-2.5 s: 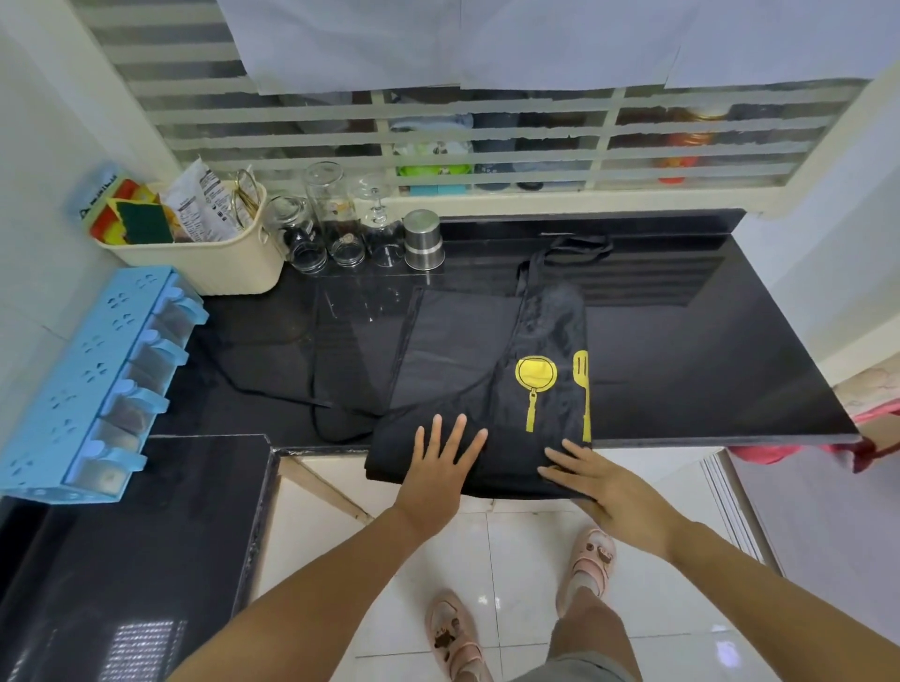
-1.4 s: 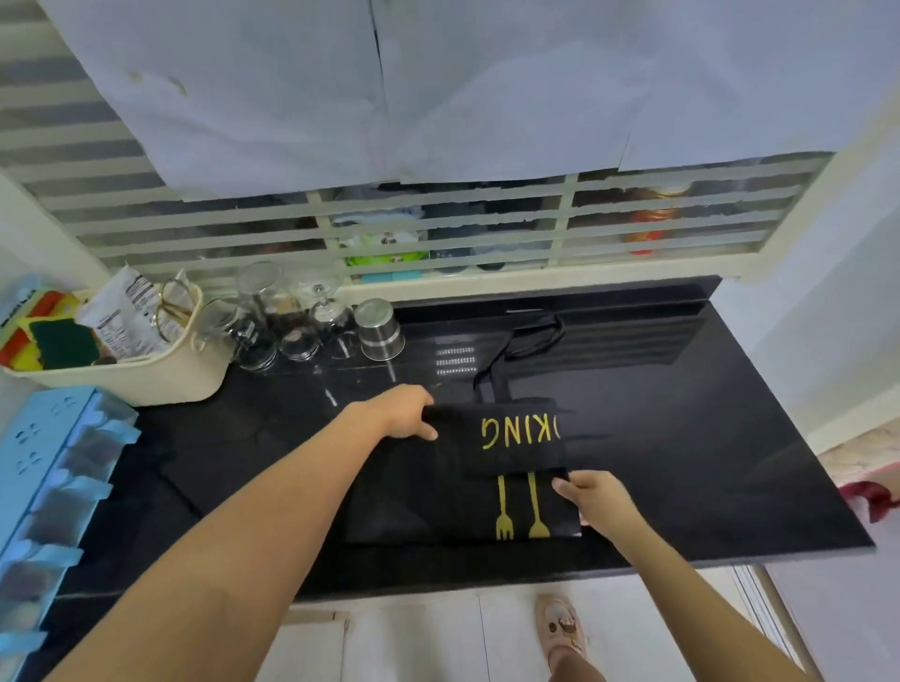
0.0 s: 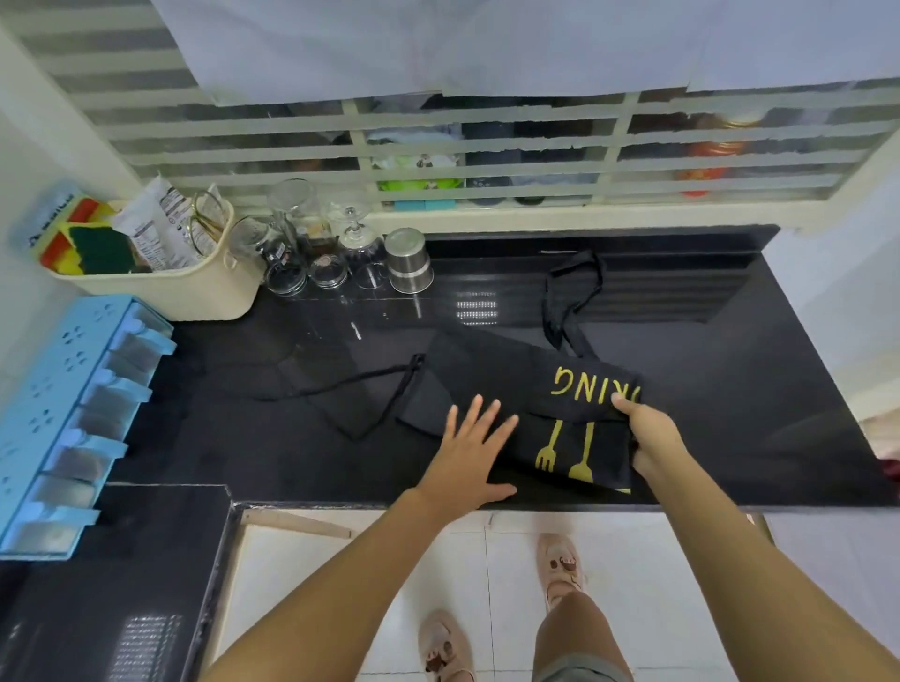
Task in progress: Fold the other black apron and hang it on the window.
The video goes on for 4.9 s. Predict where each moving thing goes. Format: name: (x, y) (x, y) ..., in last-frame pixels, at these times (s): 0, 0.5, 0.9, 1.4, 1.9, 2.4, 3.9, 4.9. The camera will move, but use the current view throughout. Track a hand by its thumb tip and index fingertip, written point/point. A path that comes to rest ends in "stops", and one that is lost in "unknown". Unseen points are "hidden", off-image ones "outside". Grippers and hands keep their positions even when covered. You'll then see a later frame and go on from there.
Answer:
black apron with yellow print: (520, 408) (534, 449) (512, 464) (511, 412) (506, 388) (516, 391) (506, 443) (497, 442)
left hand: (517, 480)/(514, 407) (480, 497)/(522, 457) (460, 514)/(500, 475) (464, 420)/(466, 433) (450, 378)/(439, 386) (505, 401)/(505, 359) (463, 428)/(446, 407) (458, 429)/(465, 391)
right hand: (604, 396)/(604, 402) (582, 551)/(612, 578) (578, 539)/(543, 469) (568, 415)/(590, 445) (558, 388)/(568, 410) (542, 379)/(553, 350) (540, 435)/(562, 439) (487, 397)/(494, 403)

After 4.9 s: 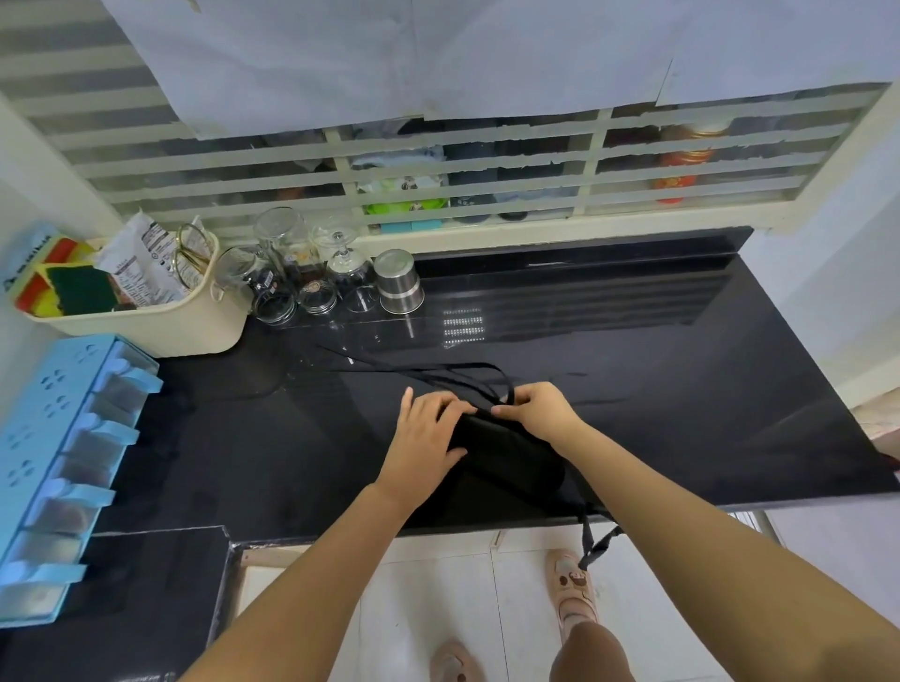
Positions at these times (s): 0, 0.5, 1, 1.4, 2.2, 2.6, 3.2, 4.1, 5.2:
black apron with yellow print: (503, 457) (510, 460) (504, 458) (490, 467) (496, 479) (495, 457) (513, 461) (508, 465) (515, 460)
left hand: (463, 447)/(467, 408) (463, 443)/(466, 423) (462, 461)/(473, 440) (441, 483)/(467, 425) (462, 468)/(471, 462) (489, 467)/(492, 432) (499, 471)/(479, 472) (498, 467)/(487, 452) (509, 438)/(499, 423)
right hand: (489, 412)/(497, 418) (553, 288)/(561, 304) (486, 351)/(487, 345) (502, 490)/(518, 486) (482, 463)/(472, 440) (492, 443)/(497, 456) (526, 448)/(547, 449) (524, 467)/(515, 451) (543, 442)/(550, 453)

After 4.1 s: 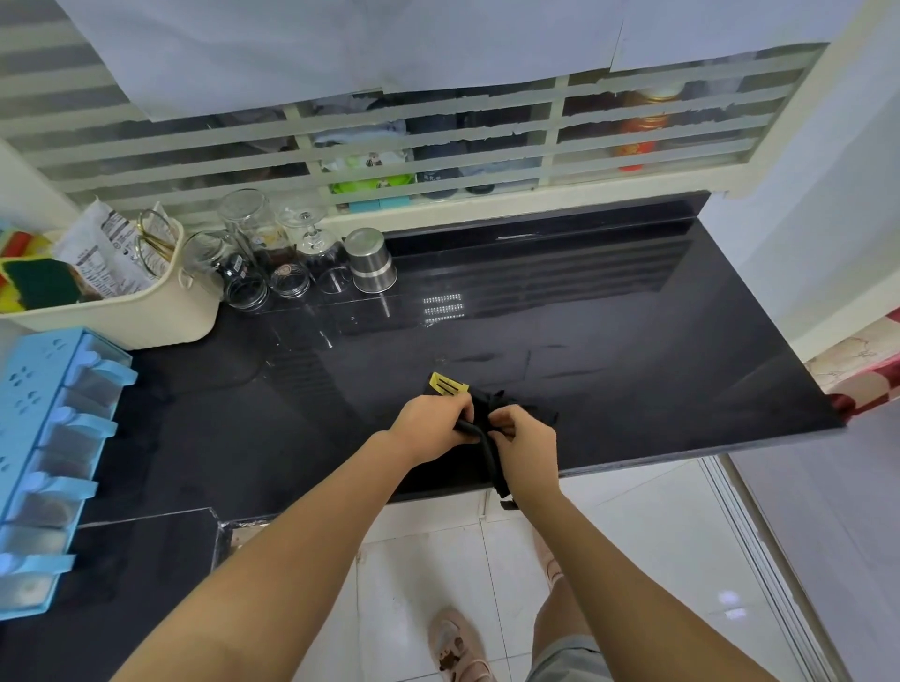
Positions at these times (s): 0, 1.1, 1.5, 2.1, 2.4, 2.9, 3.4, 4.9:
black apron with yellow print: (485, 429) (492, 424) (493, 416) (493, 421) (496, 417) (540, 370) (562, 196) (565, 142)
left hand: (476, 432)/(465, 418) (485, 404)/(475, 391) (479, 397)/(477, 384) (474, 389)/(450, 374) (479, 402)/(477, 386) (545, 370)/(544, 364) (552, 182)/(591, 187) (542, 140)/(569, 134)
right hand: (500, 429)/(491, 416) (518, 405)/(525, 416) (516, 404)/(523, 407) (508, 394)/(535, 378) (509, 392)/(526, 387) (540, 308)/(545, 288) (584, 252)/(564, 218) (583, 121)/(575, 115)

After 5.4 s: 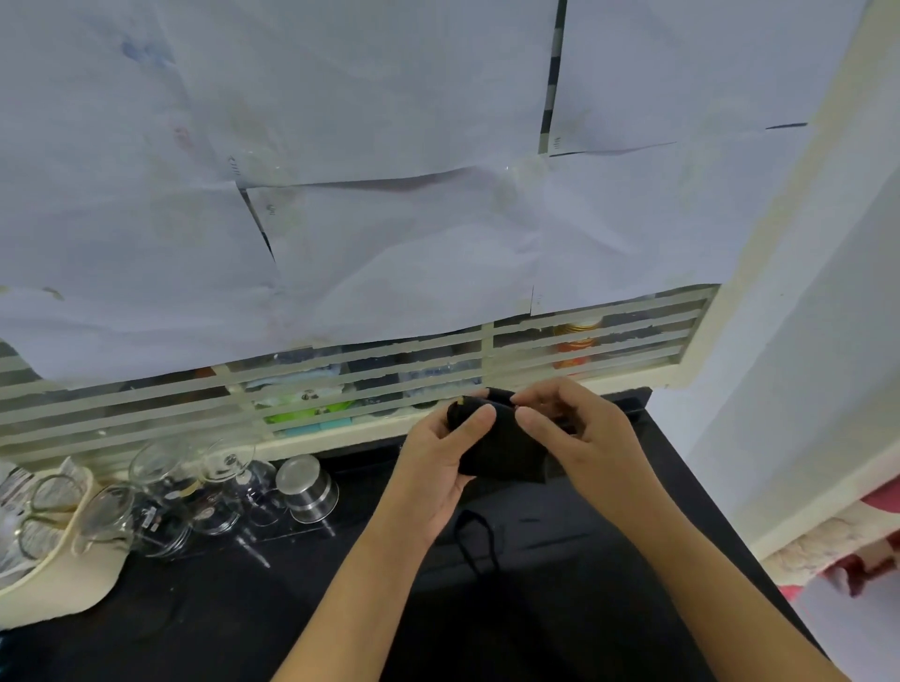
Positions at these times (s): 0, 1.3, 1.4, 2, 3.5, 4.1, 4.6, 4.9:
black apron with yellow print: (502, 440) (471, 476) (470, 461) (379, 378) (501, 318) (530, 342) (544, 329) (527, 294)
left hand: (491, 417)/(494, 398) (477, 434)/(496, 447) (495, 443)/(496, 445) (368, 358)/(368, 361) (509, 286)/(512, 292) (546, 336)/(537, 327) (563, 326)/(538, 312) (551, 283)/(517, 252)
right hand: (516, 414)/(512, 401) (479, 473)/(476, 463) (475, 495)/(479, 487) (538, 410)/(500, 369) (491, 112)/(491, 165) (559, 183)/(584, 178) (579, 171)/(504, 140) (487, 204)/(447, 194)

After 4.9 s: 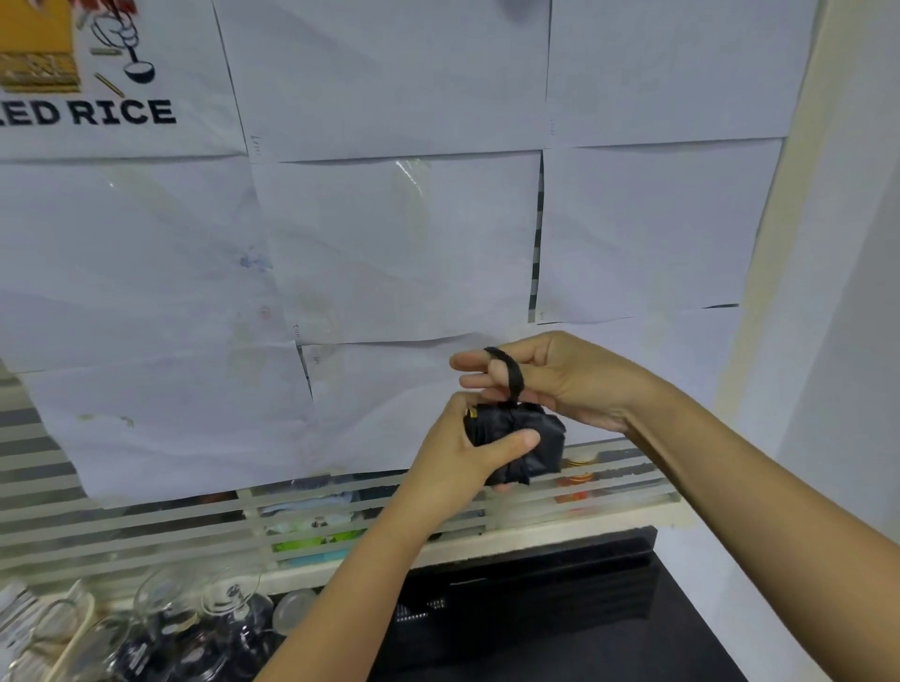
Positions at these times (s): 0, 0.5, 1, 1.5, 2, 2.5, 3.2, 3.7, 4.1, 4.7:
black apron with yellow print: (516, 442) (501, 438) (497, 420) (509, 452) (479, 476) (473, 450) (479, 380) (480, 401) (486, 387) (404, 268)
left hand: (535, 433)/(509, 404) (494, 402)/(519, 396) (523, 435)/(508, 401) (518, 466)/(509, 445) (487, 488)/(480, 445) (481, 432)/(487, 422) (476, 354)/(500, 364) (497, 386)/(503, 378) (493, 364)/(494, 362) (393, 227)/(410, 241)
right hand: (483, 380)/(456, 367) (480, 420)/(471, 355) (546, 416)/(527, 393) (521, 422)/(507, 422) (503, 443)/(487, 456) (502, 432)/(496, 430) (516, 358)/(499, 349) (510, 370)/(512, 362) (526, 361)/(532, 365) (426, 250)/(459, 258)

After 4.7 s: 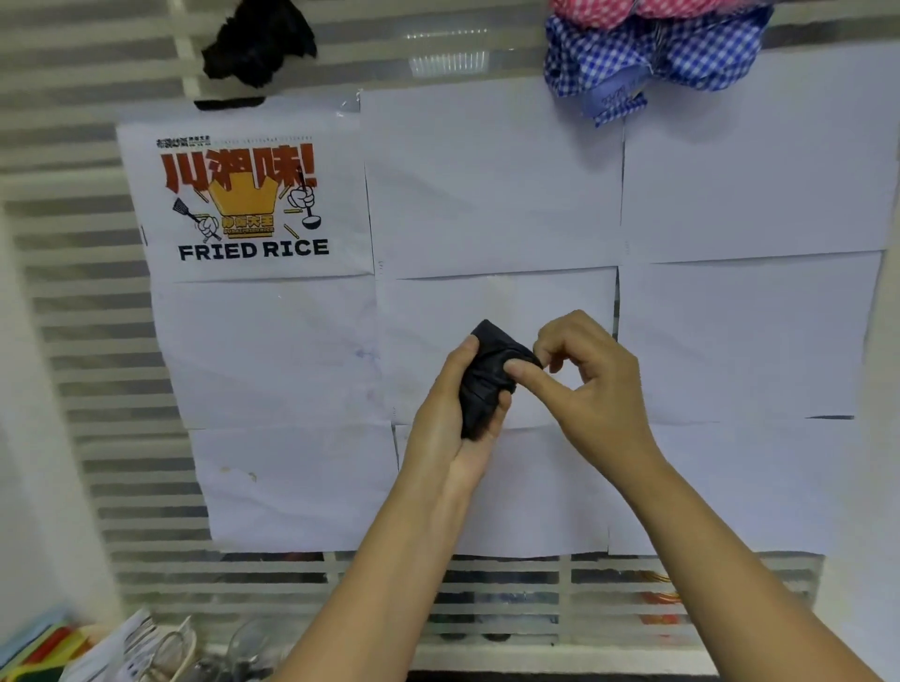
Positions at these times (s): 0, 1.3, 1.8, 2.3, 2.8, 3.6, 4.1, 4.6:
black apron with yellow print: (491, 377) (428, 237) (404, 280) (243, 191) outside (250, 7) (242, 21) (225, 29)
left hand: (483, 343)/(496, 354) (414, 187)/(443, 201) (399, 226)/(419, 241) (223, 176)/(220, 140) outside outside/(218, 4) outside/(199, 12) (200, 18)/(207, 16)
right hand: (510, 363)/(538, 373) (475, 208)/(460, 196) (432, 283)/(441, 263) (236, 117)/(218, 126) outside outside outside outside/(247, 8)

